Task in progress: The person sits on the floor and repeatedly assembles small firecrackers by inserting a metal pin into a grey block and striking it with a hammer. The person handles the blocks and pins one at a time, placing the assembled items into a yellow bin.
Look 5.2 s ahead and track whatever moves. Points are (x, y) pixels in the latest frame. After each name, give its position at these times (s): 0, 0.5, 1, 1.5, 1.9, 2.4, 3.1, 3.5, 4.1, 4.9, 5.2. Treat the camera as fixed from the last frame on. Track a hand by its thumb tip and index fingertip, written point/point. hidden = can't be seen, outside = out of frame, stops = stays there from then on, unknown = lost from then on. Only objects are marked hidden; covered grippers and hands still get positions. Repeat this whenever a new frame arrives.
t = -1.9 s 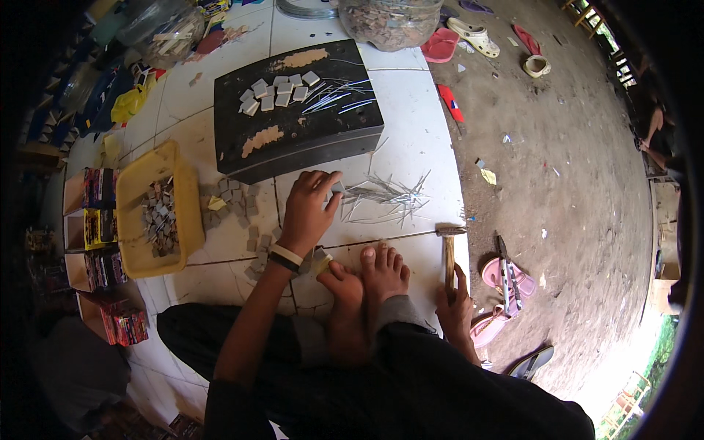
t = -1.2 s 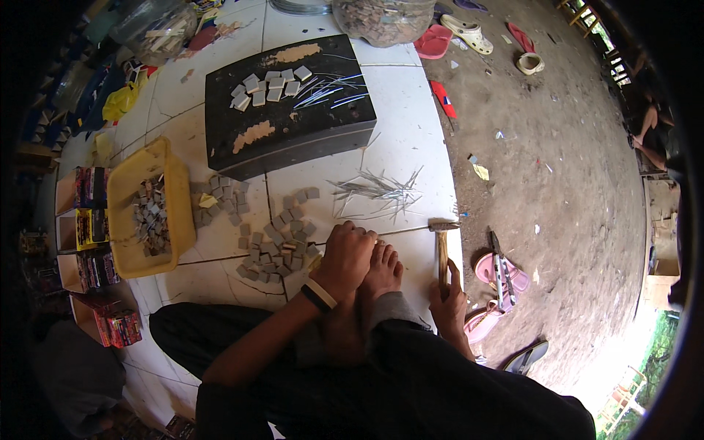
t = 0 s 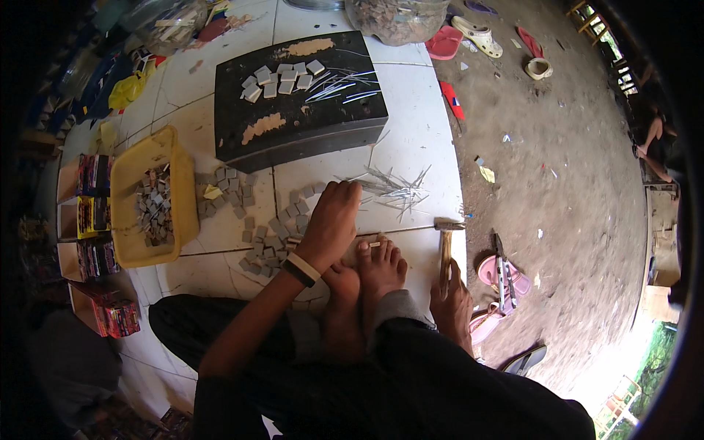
wooden-handled hammer: (445, 256) (448, 239) (448, 239) (448, 239) (450, 249) (409, 278) (410, 275) (412, 276) (427, 266) (432, 272) (432, 272)
small grey block: (374, 244) (375, 244) (375, 243) (376, 243) (376, 244) hidden hidden hidden (134, 212) hidden hidden
thin metal pin: (359, 180) (390, 236) (383, 234) (380, 237) (381, 239) hidden hidden hidden hidden hidden hidden
left hand: (351, 205)/(357, 197) (380, 244)/(386, 236) (379, 241)/(379, 235) (379, 241)/(379, 236) (376, 244)/(379, 237) (370, 247)/(376, 238) (373, 244)/(377, 240) (376, 245)/(379, 242) (141, 198)/(138, 187) (295, 120)/(290, 106) (308, 125)/(298, 104)
right hand: (439, 280)/(453, 254) (397, 242)/(395, 235) (389, 239)/(388, 229) (442, 285)/(457, 273) (447, 282)/(450, 275) (426, 312)/(422, 280) (426, 313)/(421, 278) (425, 311)/(423, 279) (431, 298)/(434, 280) (335, 100)/(327, 89) (341, 114)/(331, 100)

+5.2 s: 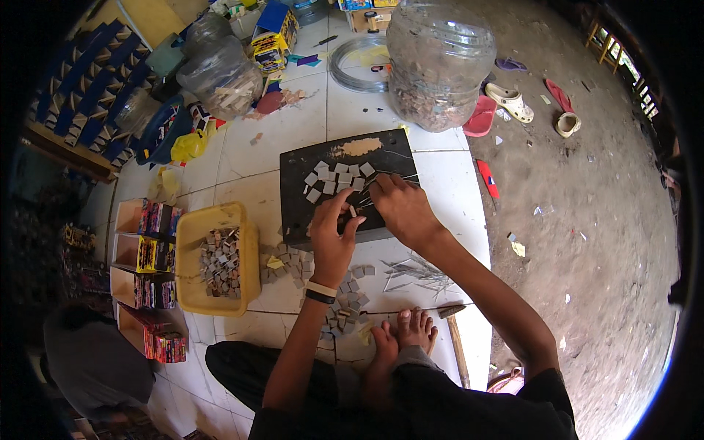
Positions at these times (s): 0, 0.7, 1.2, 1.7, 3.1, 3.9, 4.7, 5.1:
wooden-handled hammer: (458, 343) (458, 343) (458, 343) (458, 343) (458, 343) (458, 343) (462, 336) (428, 222)
small grey block: (352, 211) (358, 210) (340, 219) (351, 210) stops
thin metal pin: hidden (371, 199) (360, 205) (353, 201) stops
left hand: (361, 218)/(353, 199) (362, 219)/(354, 202) (344, 223)/(342, 211) (353, 217)/(351, 201) (350, 203)/(349, 191) stops
right hand: (388, 206)/(380, 194) (391, 204)/(380, 189) (366, 206)/(358, 194) (358, 194)/(353, 191) (358, 207)/(351, 200) (353, 217)/(364, 202) (460, 359)/(471, 347) (457, 272)/(451, 220)

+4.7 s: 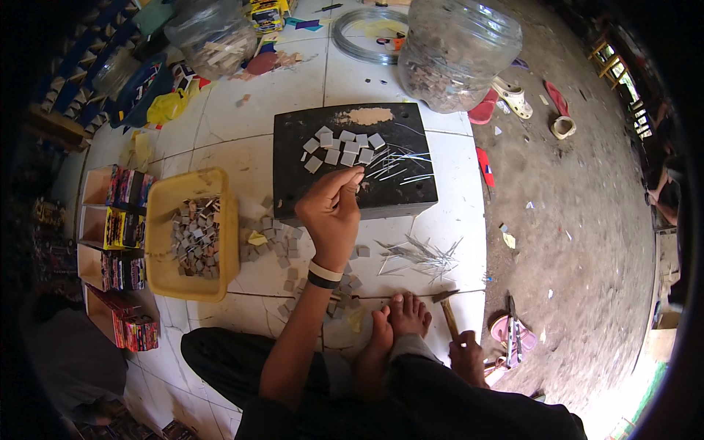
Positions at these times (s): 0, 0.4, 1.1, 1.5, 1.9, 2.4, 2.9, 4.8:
wooden-handled hammer: (452, 323) (457, 207) (414, 195) (413, 199) (402, 203) (470, 198) (448, 177) (448, 187)
small grey block: (312, 164) (312, 164) (312, 164) (312, 164) (312, 164) (312, 164) (313, 168) (364, 187)
left hand: (356, 178)/(358, 168) (355, 175)/(358, 167) (353, 179)/(357, 169) (352, 181)/(356, 173) (350, 182)/(354, 173) (181, 220)/(177, 206) (320, 167)/(313, 141) (363, 190)/(360, 174)
right hand: (449, 347)/(460, 336) (470, 261)/(475, 207) (450, 247)/(435, 203) (439, 256)/(430, 209) (436, 257)/(421, 213) (468, 215)/(471, 197) (443, 173)/(442, 161) (373, 173)/(372, 169)

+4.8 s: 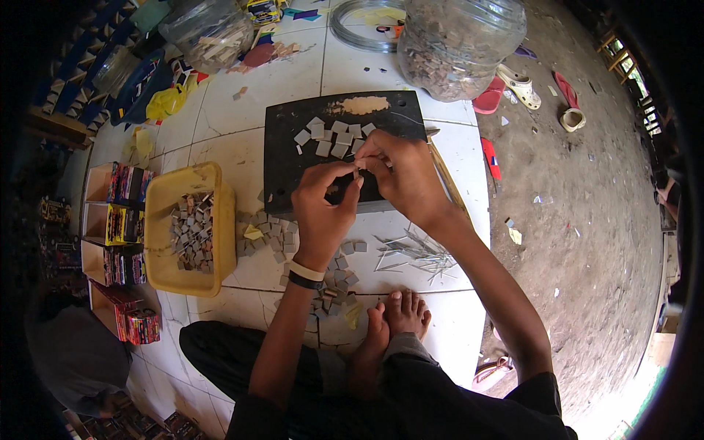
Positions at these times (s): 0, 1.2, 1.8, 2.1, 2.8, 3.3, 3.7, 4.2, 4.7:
wooden-handled hammer: (447, 176) (459, 158) (431, 171) (423, 191) (416, 198) (431, 179) (419, 186) (427, 179) (418, 186)
left hand: (357, 179)/(354, 163) (359, 168)/(359, 158) (359, 168)/(359, 158) (361, 167)/(359, 160) (357, 158)/(359, 145) (362, 157)/(363, 149) stops
right hand: (367, 161)/(365, 156) (464, 187)/(468, 182) (475, 243)/(456, 191) (463, 248)/(446, 199) (453, 252)/(439, 205) (471, 252)/(458, 199) (466, 256)/(447, 204) (469, 253)/(451, 203) (471, 255)/(452, 208)

